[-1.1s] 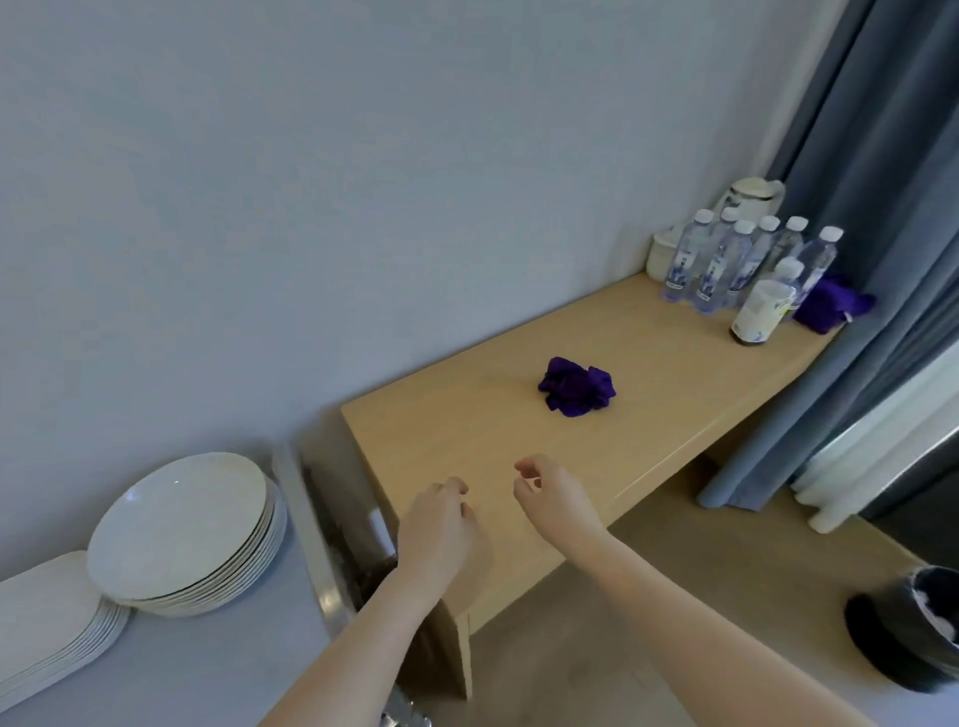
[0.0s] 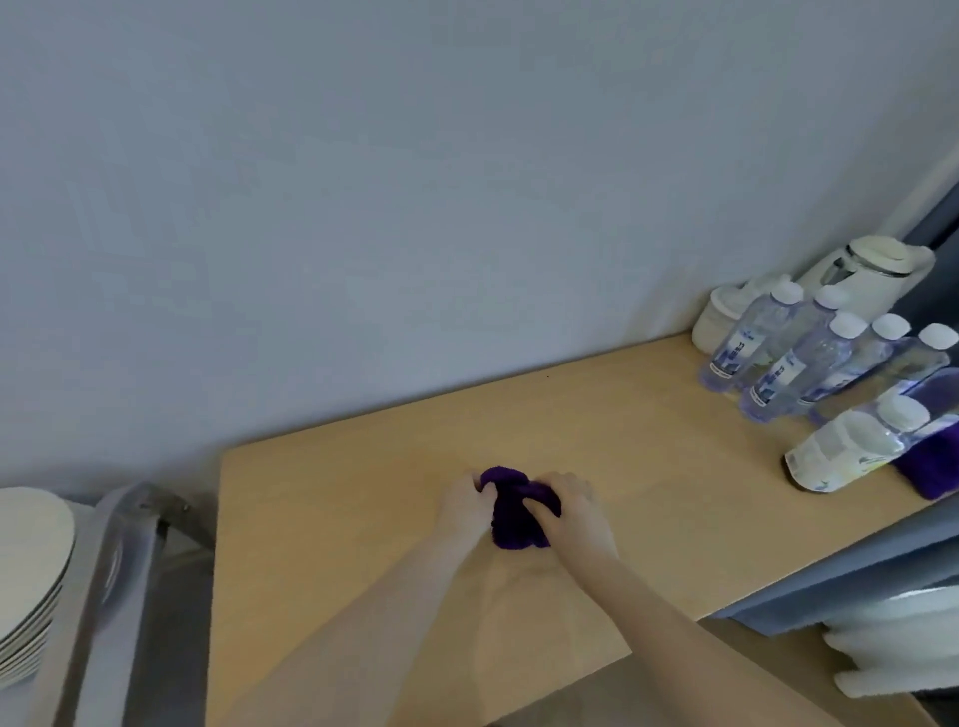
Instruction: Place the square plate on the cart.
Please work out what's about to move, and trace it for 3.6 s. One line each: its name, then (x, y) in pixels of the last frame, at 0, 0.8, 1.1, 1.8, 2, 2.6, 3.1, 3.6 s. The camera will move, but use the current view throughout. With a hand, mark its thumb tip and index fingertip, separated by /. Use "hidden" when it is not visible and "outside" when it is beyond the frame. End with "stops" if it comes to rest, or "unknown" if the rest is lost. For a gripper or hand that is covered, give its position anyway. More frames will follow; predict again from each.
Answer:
purple cloth: (514, 507) (279, 573) (165, 689) outside outside outside outside outside
left hand: (488, 484)/(492, 493) (217, 592)/(295, 560) (170, 609)/(242, 586) outside outside outside outside outside/(73, 723)
right hand: (532, 499)/(528, 489) (263, 480)/(248, 506) (173, 562)/(128, 569) outside outside (40, 688)/(18, 673) (54, 665)/(62, 621) (112, 701)/(111, 726)

